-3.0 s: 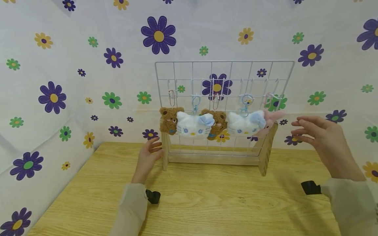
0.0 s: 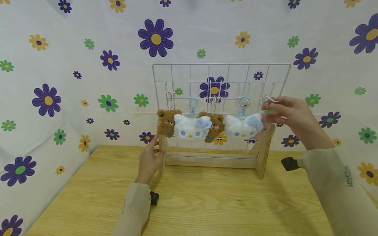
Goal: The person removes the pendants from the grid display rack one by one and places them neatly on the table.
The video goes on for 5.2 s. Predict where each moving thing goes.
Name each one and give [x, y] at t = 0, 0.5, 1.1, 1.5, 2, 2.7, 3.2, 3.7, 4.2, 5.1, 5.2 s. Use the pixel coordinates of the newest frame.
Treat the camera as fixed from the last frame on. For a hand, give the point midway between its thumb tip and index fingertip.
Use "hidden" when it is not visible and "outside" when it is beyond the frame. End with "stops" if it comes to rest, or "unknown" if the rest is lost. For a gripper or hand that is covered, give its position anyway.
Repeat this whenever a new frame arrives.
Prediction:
pink bunny plush pendant: [266, 123] [267, 123] [268, 126] [269, 127] [270, 128] [268, 136] [267, 140] [266, 147] [266, 155] [267, 163] [267, 163]
right hand: [265, 104] [266, 103] [271, 102] [274, 102] [276, 102] [278, 107] [278, 112] [276, 121] [276, 130] [276, 139] [277, 140]

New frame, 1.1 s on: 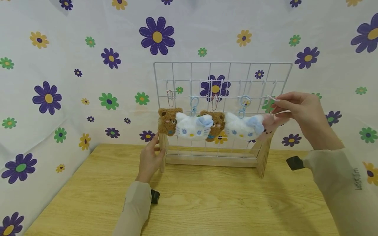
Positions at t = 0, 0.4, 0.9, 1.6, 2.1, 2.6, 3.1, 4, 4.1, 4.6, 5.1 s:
pink bunny plush pendant: [269, 125] [270, 126] [271, 127] [269, 135] [268, 139] [267, 146] [267, 154] [268, 162] [268, 162] [273, 167] [279, 174]
right hand: [272, 101] [276, 100] [278, 101] [280, 106] [279, 111] [277, 120] [277, 129] [277, 138] [278, 139] [284, 144] [289, 150]

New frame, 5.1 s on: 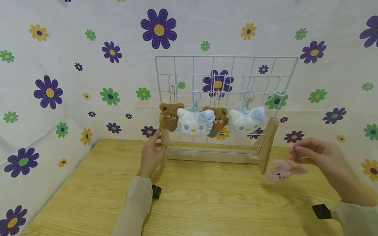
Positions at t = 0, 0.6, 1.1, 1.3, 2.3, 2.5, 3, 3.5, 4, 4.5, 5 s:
pink bunny plush pendant: [282, 171] [286, 178] [291, 184] [293, 185] [293, 192] [290, 190] [285, 189] [283, 187] [279, 186] stops
right hand: [292, 147] [296, 155] [303, 160] [305, 161] [300, 163] [294, 160] [286, 158] [281, 159] [274, 162] [275, 161] [276, 154]

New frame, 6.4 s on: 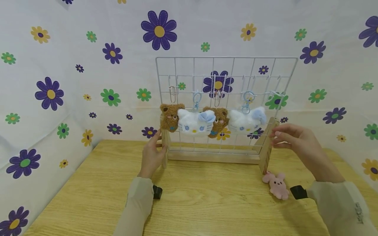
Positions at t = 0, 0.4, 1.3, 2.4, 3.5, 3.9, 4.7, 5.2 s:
white Hello Kitty plush pendant: [247, 121] [247, 121] [247, 121] [247, 121] [245, 122] [244, 124] [247, 129] [249, 132]
right hand: [271, 132] [268, 125] [263, 113] [255, 103] [248, 101] [250, 100] [255, 101] [256, 103]

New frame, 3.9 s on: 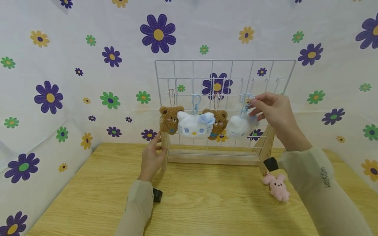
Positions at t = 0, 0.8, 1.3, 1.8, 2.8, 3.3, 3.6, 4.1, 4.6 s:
white Hello Kitty plush pendant: [243, 125] [247, 130] [248, 134] [248, 141] [247, 152] [249, 153] [250, 156] [252, 162] [254, 167]
right hand: [249, 102] [254, 102] [255, 105] [254, 114] [255, 127] [256, 130] [256, 134] [259, 139] [260, 145]

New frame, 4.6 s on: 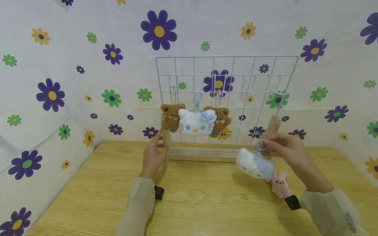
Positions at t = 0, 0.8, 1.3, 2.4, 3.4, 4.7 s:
white Hello Kitty plush pendant: [255, 165] [257, 175] [258, 181] [260, 192] [257, 182] [256, 180]
right hand: [262, 143] [263, 152] [264, 158] [263, 163] [255, 159] [253, 137]

